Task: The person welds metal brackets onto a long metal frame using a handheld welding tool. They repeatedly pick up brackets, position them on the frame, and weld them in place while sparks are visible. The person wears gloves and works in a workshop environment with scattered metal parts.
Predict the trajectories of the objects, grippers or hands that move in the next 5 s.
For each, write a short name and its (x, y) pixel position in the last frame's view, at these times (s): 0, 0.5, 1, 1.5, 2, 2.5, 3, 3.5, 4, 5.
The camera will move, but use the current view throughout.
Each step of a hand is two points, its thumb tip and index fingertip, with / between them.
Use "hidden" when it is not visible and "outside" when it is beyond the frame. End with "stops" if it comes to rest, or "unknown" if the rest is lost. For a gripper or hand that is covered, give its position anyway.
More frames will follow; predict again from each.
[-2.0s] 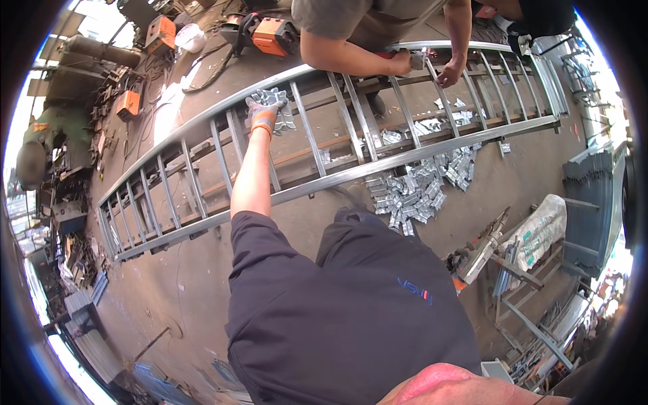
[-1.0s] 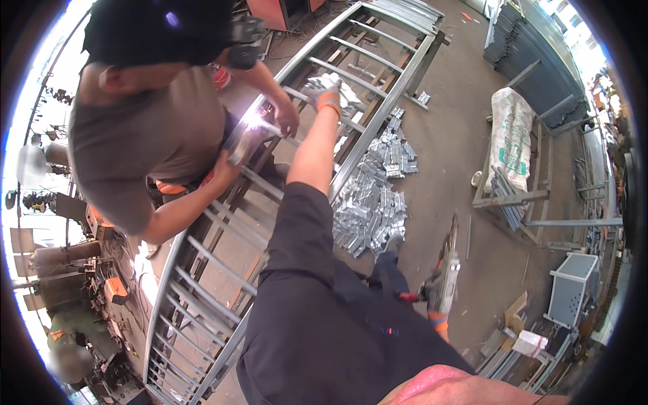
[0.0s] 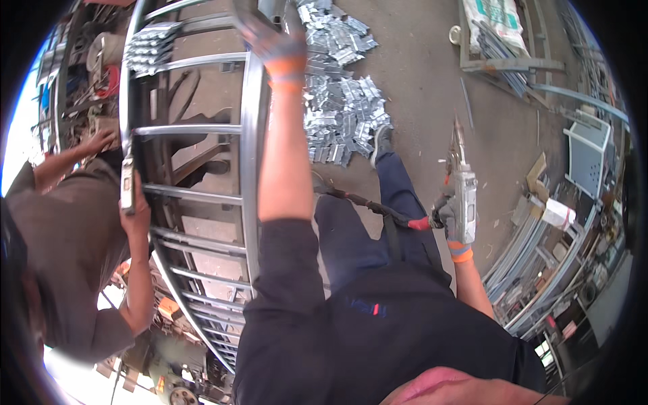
handheld welding gun: (464, 197) (409, 129) (401, 140) (404, 141) (400, 141) (397, 140) (401, 142) (400, 144) (402, 145) (462, 137)
bunch of stamped metal brackets: hidden hidden hidden hidden hidden hidden hidden (352, 135) (323, 125) (369, 259)
left hand: (292, 11)/(243, 8) (339, 137)/(329, 122) (325, 126)/(333, 114) (324, 121)/(319, 114) (327, 132)/(333, 115) (323, 137)/(322, 115) (332, 143)/(319, 135) (367, 140)/(356, 131) (325, 133)/(327, 129) (370, 268)/(370, 245)
right hand: (446, 209)/(448, 192) (404, 143)/(406, 128) (400, 149)/(403, 129) (405, 151)/(409, 133) (404, 149)/(407, 133) (403, 148)/(404, 134) (406, 151)/(408, 138) (403, 151)/(405, 139) (405, 153)/(406, 141) (460, 157)/(451, 144)

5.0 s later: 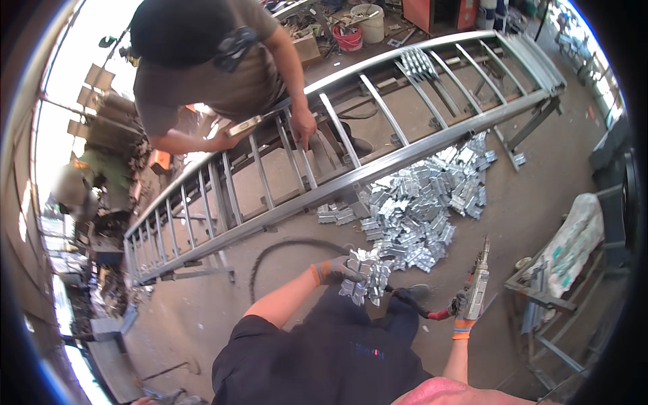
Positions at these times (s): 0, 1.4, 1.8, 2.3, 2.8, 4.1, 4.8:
handheld welding gun: (477, 287) (427, 290) (431, 290) (434, 293) (437, 292) (421, 285) (306, 278)
bunch of stamped metal brackets: (367, 276) (343, 252) (352, 251) (354, 254) (359, 258) (329, 279) (242, 267)
left hand: (361, 280)/(376, 271) (339, 261)/(352, 247) (345, 259)/(361, 242) (354, 259)/(365, 230) (355, 264)/(367, 244) (329, 284)/(340, 266) (238, 271)/(241, 267)
right hand: (464, 296)/(466, 286) (434, 297)/(415, 276) (439, 296)/(421, 277) (442, 303)/(425, 280) (440, 300)/(426, 282) (414, 295)/(416, 280) (302, 294)/(305, 274)

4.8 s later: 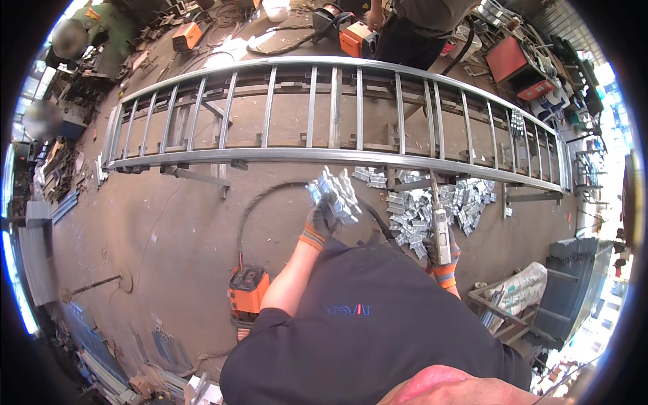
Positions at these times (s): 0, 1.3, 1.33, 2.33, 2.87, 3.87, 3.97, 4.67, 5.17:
handheld welding gun: (440, 230) (382, 185) (378, 184) (292, 260) (259, 281) (210, 256) (216, 261) (260, 239) (249, 234)
bunch of stamped metal brackets: (336, 194) (226, 99) (225, 97) (237, 82) (232, 93) (182, 93) (176, 92) hidden hidden
left hand: (327, 196)/(334, 194) (222, 91)/(219, 88) (221, 90)/(218, 88) (229, 75)/(221, 80) (220, 77)/(215, 81) (170, 87)/(175, 83) (171, 92)/(165, 87) (276, 197)/(279, 178) (275, 181)/(275, 178)
right hand: (427, 243)/(439, 227) (371, 193)/(382, 181) (365, 194)/(377, 182) (282, 266)/(294, 259) (247, 277)/(262, 276) (201, 251)/(214, 248) (206, 259)/(217, 256) (255, 245)/(263, 243) (245, 244)/(253, 238)

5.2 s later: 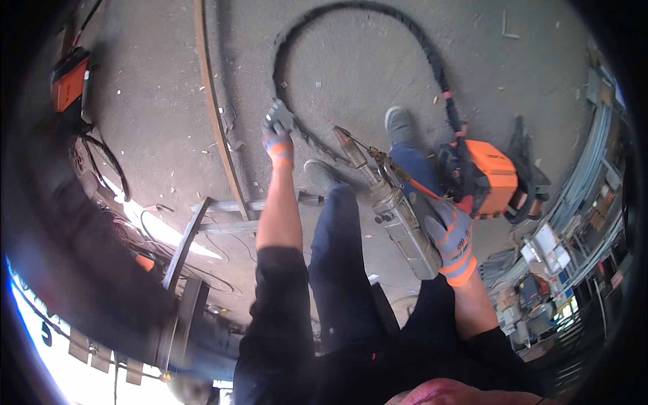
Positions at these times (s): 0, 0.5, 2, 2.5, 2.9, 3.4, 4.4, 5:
handheld welding gun: (398, 218) hidden outside outside outside outside (253, 379) (250, 382)
leaf-patterned metal bracket: (280, 114) (372, 387) (231, 351) (231, 345) (232, 352) (231, 348) (233, 351) (232, 358)
left hand: (275, 121)/(272, 121) (365, 382)/(366, 364) (231, 349)/(232, 345) (241, 335)/(234, 329) (233, 349)/(231, 343) (232, 350)/(233, 344) (236, 357)/(243, 351) (233, 357)/(238, 357)

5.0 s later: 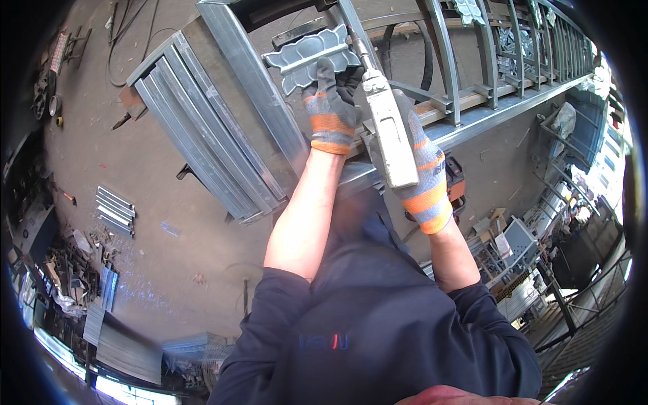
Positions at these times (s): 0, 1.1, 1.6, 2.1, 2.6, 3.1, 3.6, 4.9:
handheld welding gun: (386, 124) (377, 115) (377, 114) (377, 114) (378, 115) (379, 119) (378, 114) (386, 138)
right hand: (384, 152)/(389, 117) (369, 146)/(387, 101) (368, 148)/(387, 101) (371, 147)/(376, 114) (370, 147)/(374, 116) (369, 143)/(386, 96) (369, 146)/(379, 99) (378, 166)/(389, 121)

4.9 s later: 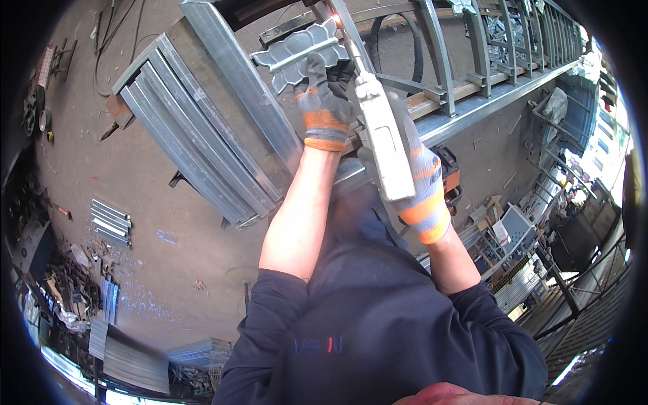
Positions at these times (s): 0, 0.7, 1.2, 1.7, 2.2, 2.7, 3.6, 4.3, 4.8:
handheld welding gun: (382, 132) (384, 155) (381, 152) (381, 153) (382, 154) (382, 161) (363, 110) (356, 105) (353, 113)
left hand: (314, 58)/(328, 65) (311, 60)/(312, 63) (308, 61)/(308, 64) (304, 61)/(314, 67) (304, 63)/(308, 66) (303, 64)/(313, 64) (283, 103)/(311, 84) (319, 112)/(313, 89) (332, 123)/(324, 92)
right hand: (375, 161)/(384, 115) (383, 186)/(387, 144) (379, 180)/(386, 134) (378, 179)/(382, 136) (377, 181)/(380, 138) (380, 189)/(386, 150) (361, 154)/(349, 110) (362, 147)/(350, 102) (358, 156)/(344, 105)

